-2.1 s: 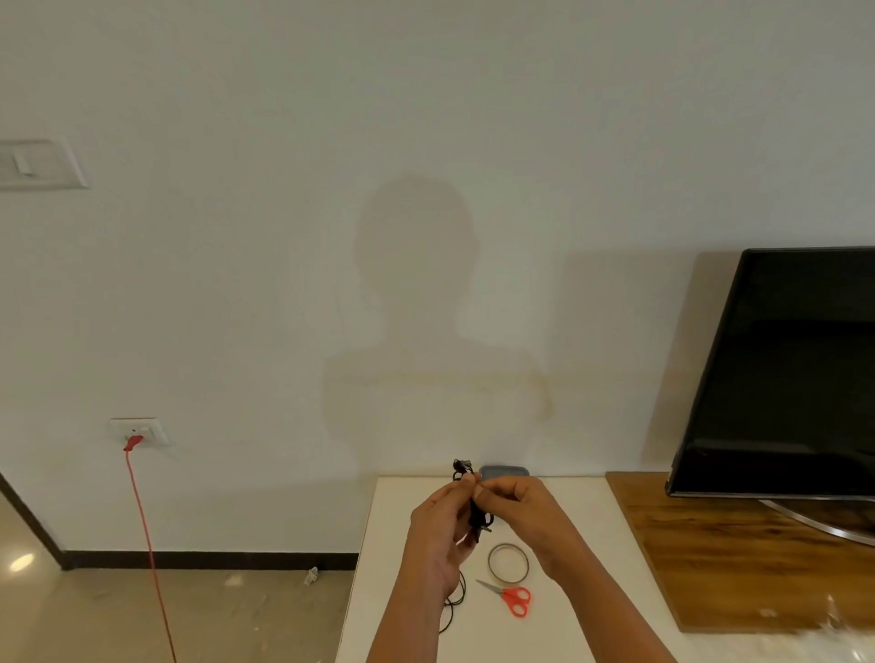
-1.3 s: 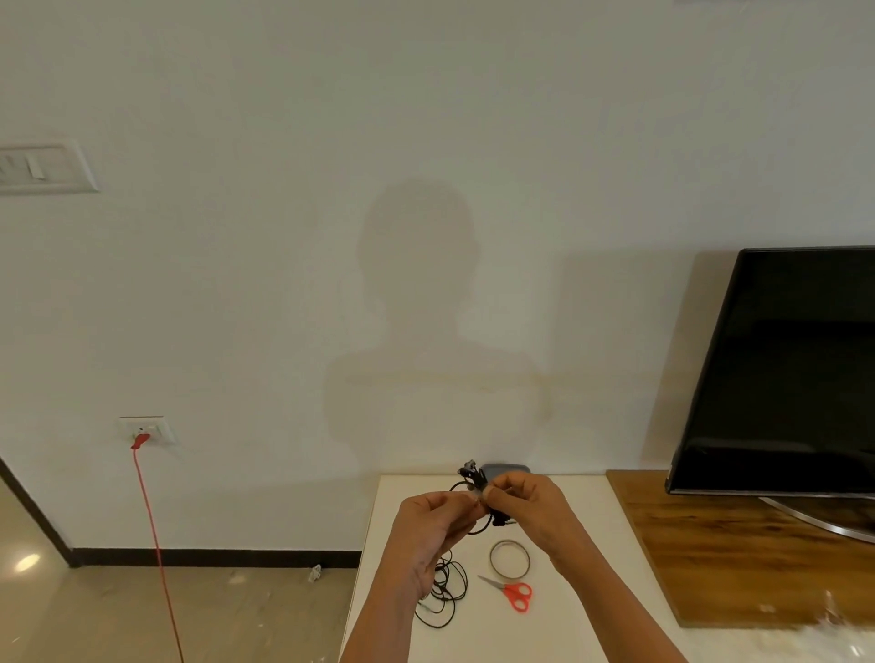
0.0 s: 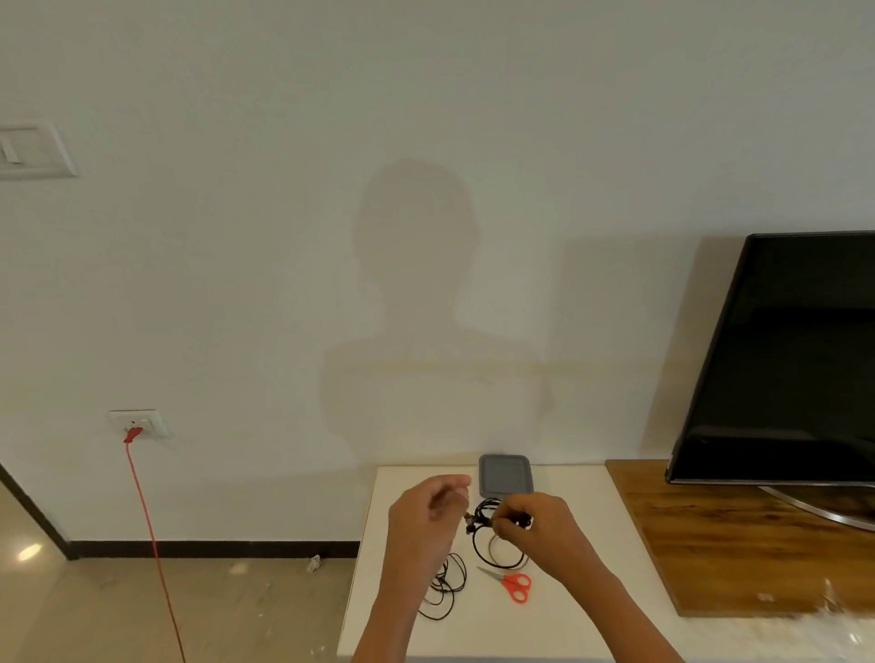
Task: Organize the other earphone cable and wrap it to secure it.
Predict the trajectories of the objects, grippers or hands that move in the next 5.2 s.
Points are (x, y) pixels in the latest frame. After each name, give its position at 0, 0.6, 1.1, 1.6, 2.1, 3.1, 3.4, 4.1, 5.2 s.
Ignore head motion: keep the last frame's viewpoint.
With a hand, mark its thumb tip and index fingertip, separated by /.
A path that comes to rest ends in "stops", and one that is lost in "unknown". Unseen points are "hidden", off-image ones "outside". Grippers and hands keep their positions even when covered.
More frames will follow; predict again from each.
small coiled black earphones: (495, 530) (490, 534) (488, 525) (494, 539) (496, 546) (449, 579) (414, 532) (417, 525) (407, 557)
long loose black earphones: (443, 584) (443, 584) (443, 584) (443, 584) (443, 584) (443, 584) (443, 584) (440, 555) (455, 481)
left hand: (471, 498)/(476, 488) (482, 518)/(474, 504) (479, 512)/(472, 519) (485, 521)/(485, 519) (490, 520)/(486, 526) (441, 576)/(436, 565) (405, 530)/(400, 523) (414, 505)/(416, 500) (447, 458)/(453, 463)
right hand: (493, 518)/(489, 526) (490, 510)/(485, 511) (493, 509)/(471, 503) (500, 520)/(494, 537) (500, 515)/(497, 543) (457, 561)/(454, 549) (456, 550)/(456, 540) (449, 546)/(442, 546) (480, 479)/(479, 444)

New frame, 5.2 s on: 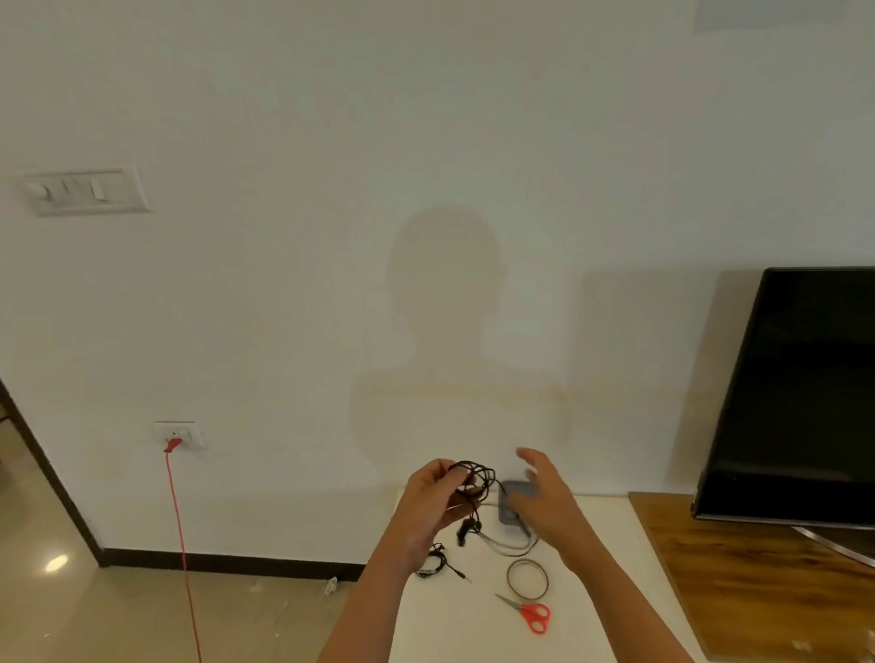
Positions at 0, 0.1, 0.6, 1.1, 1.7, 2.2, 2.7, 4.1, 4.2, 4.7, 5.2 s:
long loose black earphones: (476, 495) (485, 489) (505, 479) (499, 484) (523, 497) (490, 482) (469, 475) (458, 468) (455, 462) (534, 496) (547, 491)
left hand: (469, 471)/(474, 477) (483, 471)/(484, 472) (418, 455)/(422, 468) (474, 458)/(492, 457) (471, 516)/(461, 510) (475, 480)/(485, 492) (421, 433)/(451, 467) (464, 479)/(425, 423) (454, 495)/(417, 433) (558, 533)/(557, 519) (542, 505)/(561, 495)
right hand: (500, 494)/(499, 461) (480, 491)/(481, 470) (571, 456)/(566, 450) (522, 452)/(493, 460) (517, 497)/(535, 443) (500, 486)/(506, 444) (496, 516)/(489, 520) (519, 461)/(505, 470) (528, 453)/(519, 457) (547, 437)/(531, 409) (554, 445)/(527, 420)

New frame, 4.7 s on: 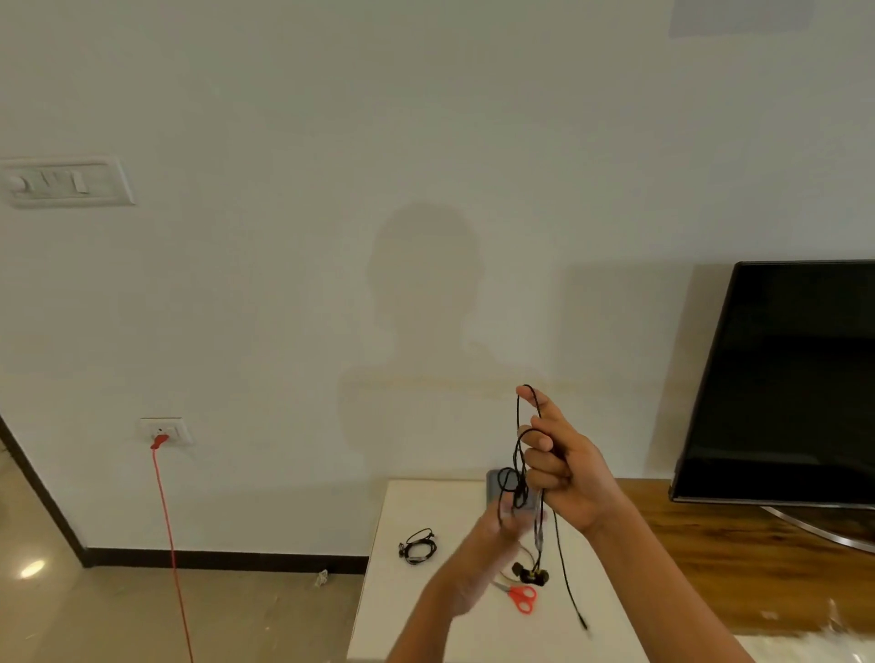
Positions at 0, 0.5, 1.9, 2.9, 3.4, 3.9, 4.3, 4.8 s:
long loose black earphones: (521, 478) (534, 473) (511, 453) (541, 478) (537, 457) (534, 449) (549, 448) (562, 430)
left hand: (543, 509)/(542, 498) (529, 485)/(546, 476) (363, 388)/(327, 357) (527, 506)/(516, 485) (510, 446)/(522, 444) (502, 432)/(516, 448) (498, 430)/(509, 441) (475, 425)/(492, 437)
right hand: (533, 420)/(518, 394) (539, 426)/(514, 404) (605, 492)/(603, 480) (597, 406)/(585, 398) (528, 465)/(526, 434) (548, 438)/(538, 431) (573, 422)/(552, 431) (631, 410)/(620, 421)

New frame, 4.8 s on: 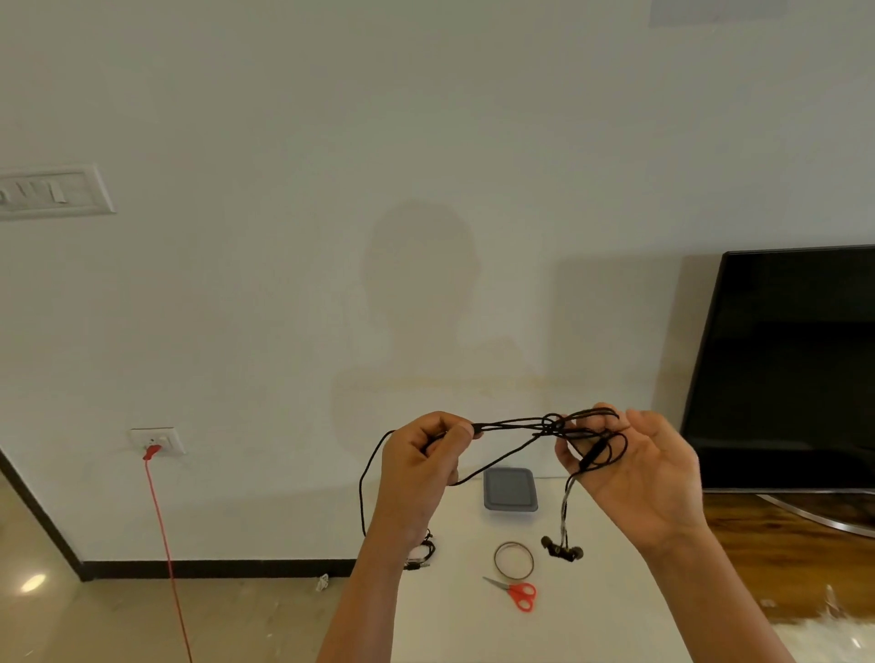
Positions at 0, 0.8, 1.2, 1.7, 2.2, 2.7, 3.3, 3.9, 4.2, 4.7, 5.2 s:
long loose black earphones: (550, 431) (500, 445) (468, 450) (485, 477) (479, 492) (496, 484) (464, 496) (487, 484) (502, 440) (498, 533) (493, 512)
left hand: (463, 428)/(479, 439) (414, 422)/(426, 432) (380, 417)/(395, 424) (462, 416)/(483, 409) (462, 477)/(453, 453) (398, 430)/(399, 428) (361, 462)/(364, 471) (363, 466)/(340, 483) (310, 461)/(326, 468) (405, 469)/(413, 478) (471, 453)/(475, 482)
right hand: (618, 408)/(607, 420) (591, 449)/(575, 452) (587, 450)/(590, 438) (528, 542)/(508, 488) (527, 457)/(524, 450) (540, 473)/(518, 468) (611, 403)/(601, 398) (668, 409)/(664, 403) (681, 395)/(664, 418) (582, 438)/(567, 447) (512, 491)/(491, 467)

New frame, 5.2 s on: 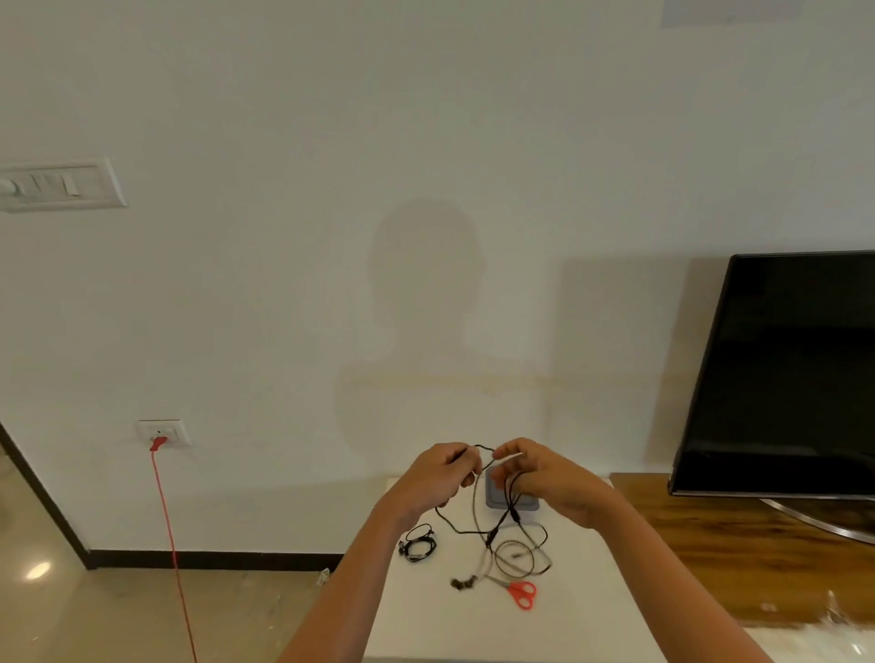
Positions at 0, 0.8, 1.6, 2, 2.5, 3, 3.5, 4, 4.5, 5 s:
long loose black earphones: (495, 509) (471, 489) (535, 415) (478, 484) (468, 432) (421, 427) (473, 462) (423, 394) (414, 390) (456, 428)
left hand: (474, 450)/(477, 479) (452, 423)/(462, 443) (344, 449)/(342, 486) (393, 420)/(406, 437) (409, 416)/(415, 430) (282, 375)/(297, 367) (461, 413)/(476, 445) (384, 348)/(398, 377) (379, 354)/(393, 375) (474, 433)/(438, 439)
right hand: (514, 488)/(494, 464) (546, 499)/(533, 497) (625, 403)/(611, 400) (510, 433)/(503, 452) (487, 428)/(486, 449) (521, 464)/(512, 476) (466, 422)/(472, 444) (482, 437)/(473, 446) (476, 481)/(474, 487) (470, 461)/(471, 465)

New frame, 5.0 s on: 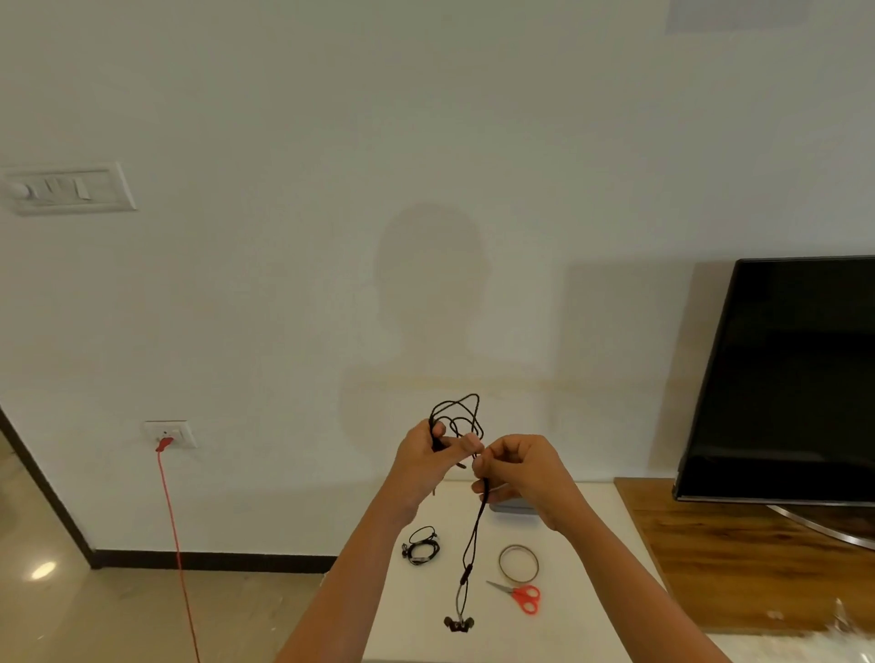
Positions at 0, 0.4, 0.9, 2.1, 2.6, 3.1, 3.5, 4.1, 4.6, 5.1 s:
long loose black earphones: (461, 431) (462, 407) (430, 319) (410, 341) (465, 374) (428, 409) (434, 456) (467, 451) (475, 521) (443, 482)
left hand: (479, 436)/(444, 441) (467, 412)/(445, 415) (440, 323)/(415, 331) (424, 343)/(395, 355) (483, 385)/(445, 387) (405, 373)/(402, 399) (414, 409)/(414, 419) (436, 421)/(446, 439) (456, 423)/(452, 459) (419, 406)/(439, 411)
right hand: (475, 464)/(476, 468) (479, 442)/(462, 464) (484, 542)/(489, 587) (534, 582)/(526, 578) (461, 454)/(466, 432) (505, 481)/(495, 491) (549, 506)/(539, 505) (513, 476)/(499, 488) (467, 448)/(454, 447) (456, 509)/(448, 529)

